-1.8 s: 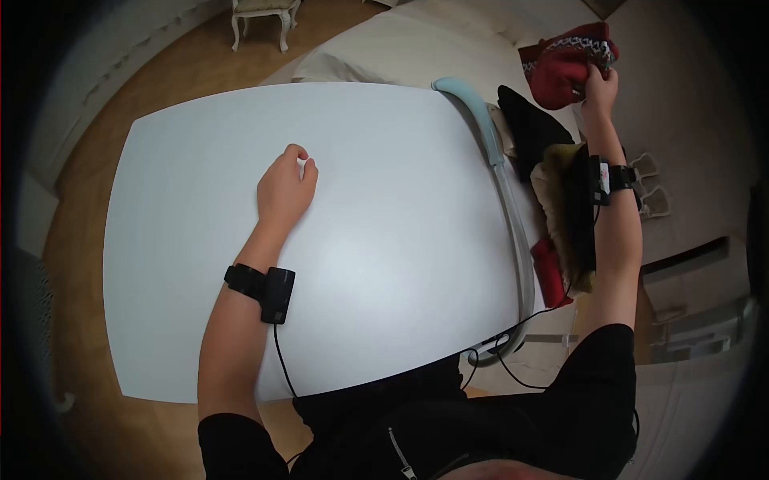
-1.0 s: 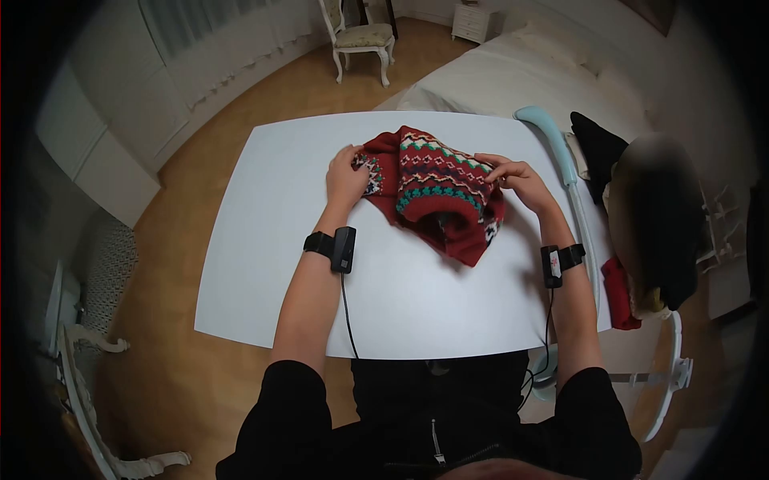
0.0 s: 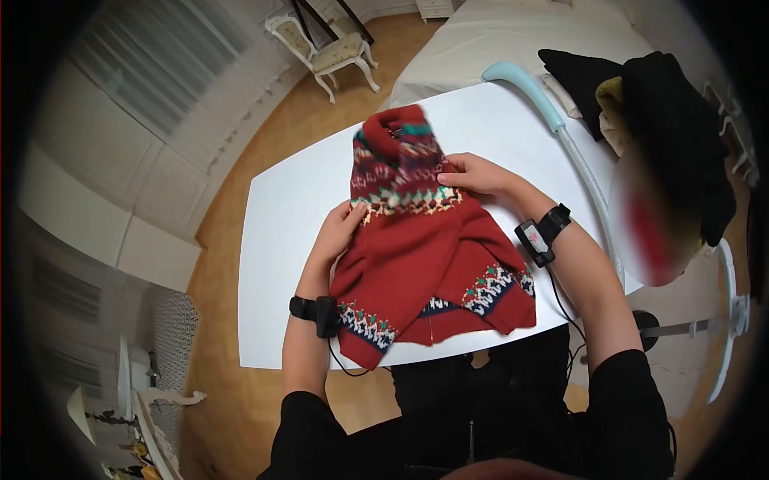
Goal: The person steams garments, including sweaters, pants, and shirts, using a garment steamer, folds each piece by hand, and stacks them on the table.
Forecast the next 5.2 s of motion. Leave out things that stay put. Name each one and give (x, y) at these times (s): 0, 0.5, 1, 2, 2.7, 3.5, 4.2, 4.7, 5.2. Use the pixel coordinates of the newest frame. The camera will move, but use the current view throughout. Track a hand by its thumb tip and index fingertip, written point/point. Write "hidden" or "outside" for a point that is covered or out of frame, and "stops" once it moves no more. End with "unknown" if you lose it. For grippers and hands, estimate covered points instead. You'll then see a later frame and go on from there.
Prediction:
red patterned knit sweater: (415, 246) (419, 245) (413, 238) (434, 232) (438, 233) (420, 245) (413, 248) (427, 244) (428, 240)
left hand: (365, 210)/(368, 216) (363, 222)/(357, 210) (367, 229)/(361, 205) (365, 225)/(362, 205) (372, 236)/(372, 220) (233, 222)/(227, 216) (245, 262)/(237, 262) (388, 185)/(377, 170) (381, 188)/(372, 171)
right hand: (437, 181)/(426, 174) (439, 173)/(434, 155) (387, 332)/(354, 316) (589, 161)/(577, 103) (420, 174)/(406, 156) (442, 108)/(417, 125) (445, 135)/(440, 130) (445, 151)/(446, 134) (538, 100)/(551, 84)

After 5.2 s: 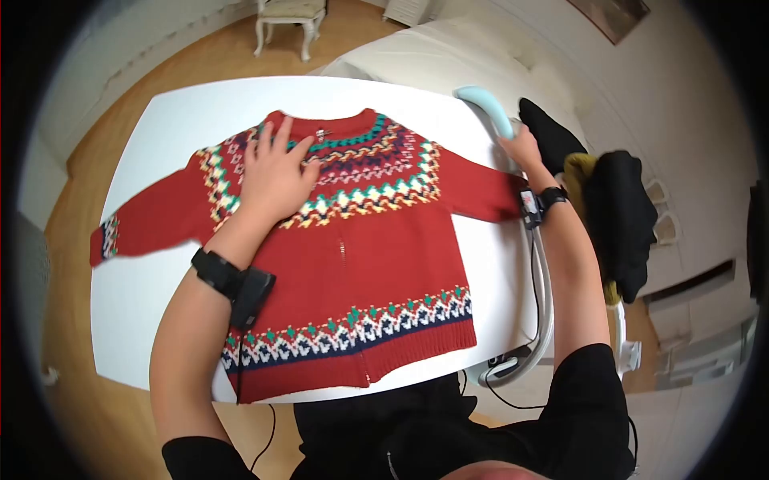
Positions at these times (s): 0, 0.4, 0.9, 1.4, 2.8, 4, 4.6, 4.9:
red patterned knit sweater: (342, 246) (341, 246) (341, 246) (341, 246) (341, 246) (341, 246) (341, 246) (326, 230)
light blue garment steamer head with hose: (490, 107) (522, 78) (488, 73) (419, 144) (413, 174) (454, 320) (445, 194) (217, 153)
left hand: (312, 163)/(305, 138) (311, 163)/(306, 137) (306, 162)/(308, 143) (312, 164)/(307, 142) (319, 171)/(304, 146) (301, 164)/(300, 142) (114, 186)/(114, 181) (90, 224)/(97, 232)
right hand: (500, 138)/(517, 129) (522, 111)/(536, 117) (517, 122)/(516, 89) (476, 178)/(456, 137) (474, 215)/(459, 167) (547, 334)/(506, 294) (539, 258)/(518, 186) (290, 181)/(258, 128)

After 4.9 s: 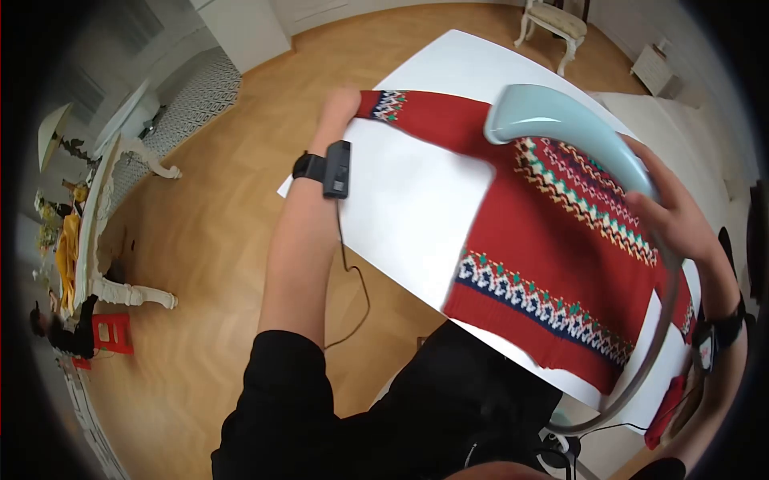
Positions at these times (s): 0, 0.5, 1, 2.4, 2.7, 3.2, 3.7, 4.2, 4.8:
red patterned knit sweater: (559, 234) (551, 238) (564, 251) stops
light blue garment steamer head with hose: (571, 124) (438, 114) (558, 145) (616, 255) (637, 274) (570, 304) (629, 356) (720, 258) (706, 216)
left hand: (351, 84)/(349, 95) (370, 87)/(371, 98) (358, 67)/(354, 78) (420, 100)/(417, 81) (420, 100)/(420, 84) (419, 99)/(420, 85) (401, 91)/(405, 80) unknown
right hand: (635, 190)/(624, 138) (471, 161)/(464, 125) (586, 183)/(570, 151) (660, 312)/(655, 262) (674, 334)/(678, 283) (623, 354)/(610, 296) (664, 405)/(665, 364) (710, 309)/(727, 281) (704, 246)/(712, 248)

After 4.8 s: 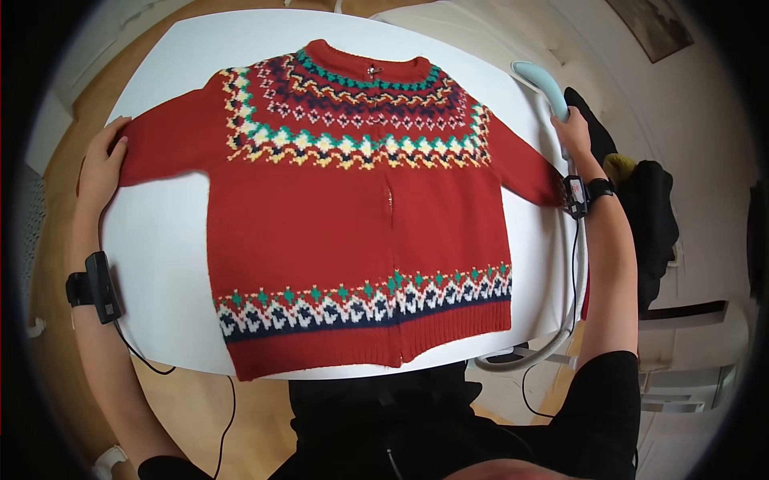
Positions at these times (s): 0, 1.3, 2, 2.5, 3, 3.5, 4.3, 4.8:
red patterned knit sweater: (373, 202) (373, 202) (368, 202) (350, 198) (429, 217) (438, 210) (388, 199) (381, 207)
light blue garment steamer head with hose: (544, 85) (543, 93) (557, 114) stops
left hand: (120, 136)/(125, 119) (124, 133)/(127, 116) (97, 143)/(95, 151) (84, 134)/(84, 132) (470, 274)/(475, 251) (518, 322)/(525, 308) (367, 111)/(334, 117) (315, 102)/(313, 104)
right hand: (553, 116)/(564, 114) (545, 125)/(560, 109) (420, 109)/(416, 78) (456, 83)/(440, 80) (478, 66)/(445, 61) (481, 65)/(450, 62) (492, 70)/(462, 75) (541, 107)/(531, 98)

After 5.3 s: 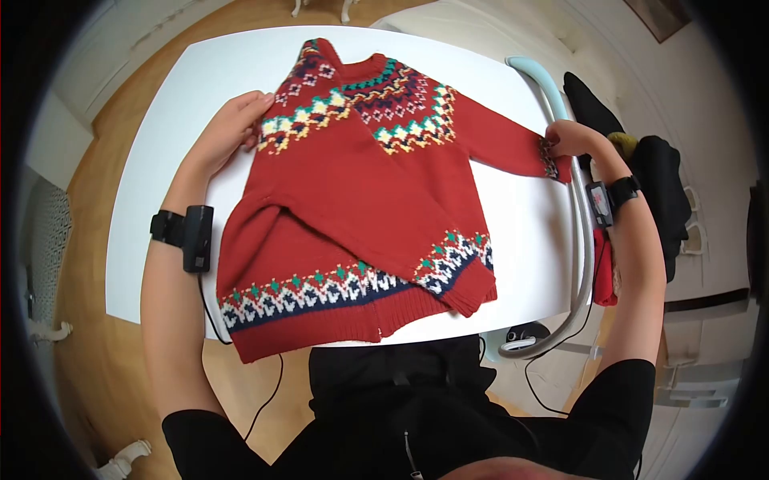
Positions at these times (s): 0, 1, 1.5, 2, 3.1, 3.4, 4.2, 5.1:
red patterned knit sweater: (354, 198) (301, 187) (332, 187) (338, 197) (336, 192) (342, 184) (374, 254) (343, 259)
left hand: (270, 94)/(268, 118) (274, 101)/(271, 118) (275, 97)/(268, 115) (287, 101)/(285, 109) (355, 50)/(345, 51) (366, 30)/(373, 17) (337, 332)/(367, 318) (326, 285)/(317, 181)
right hand: (554, 156)/(548, 143) (271, 237)/(256, 233) (278, 315)/(257, 286) (352, 122)/(375, 106) (372, 109)/(371, 68) (385, 120)/(371, 82) (434, 237)/(384, 218) (361, 246)/(320, 164)

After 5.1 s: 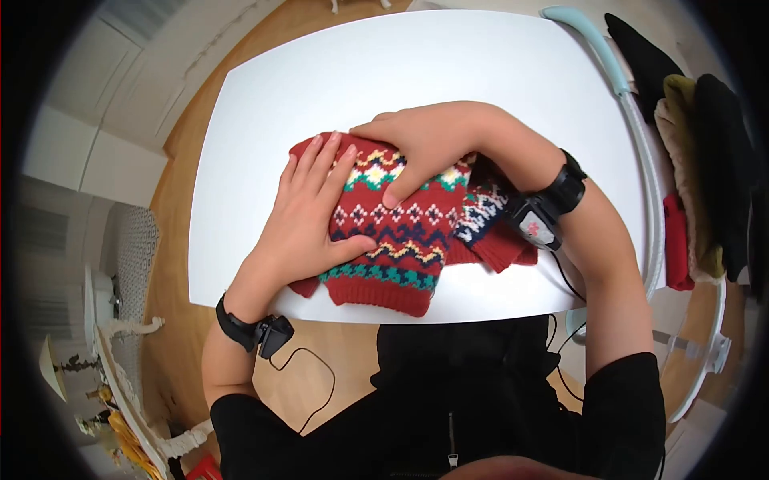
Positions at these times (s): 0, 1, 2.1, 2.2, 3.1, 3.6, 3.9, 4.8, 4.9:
red patterned knit sweater: (396, 222) (272, 117) (233, 102) (233, 101) (224, 93) (227, 102) stops
black folded garment: (727, 168) (727, 168) (727, 168) (727, 168) (727, 168) (727, 168) (727, 168) (731, 150) (733, 151)
left hand: (370, 241)/(353, 150) (317, 125)/(283, 88) (259, 105)/(237, 90) (256, 105)/(237, 90) (255, 84)/(243, 67) (365, 117)/(367, 113) (363, 120)/(365, 112) (357, 123)/(363, 114) (357, 124)/(364, 115)
right hand: (398, 204)/(362, 137) (453, 42)/(442, 47) (451, 49)/(443, 54) (452, 49)/(443, 54) (448, 50)/(438, 53) (440, 55)/(434, 58) (432, 75)/(427, 77) (733, 160)/(734, 141) (732, 154)/(736, 139)

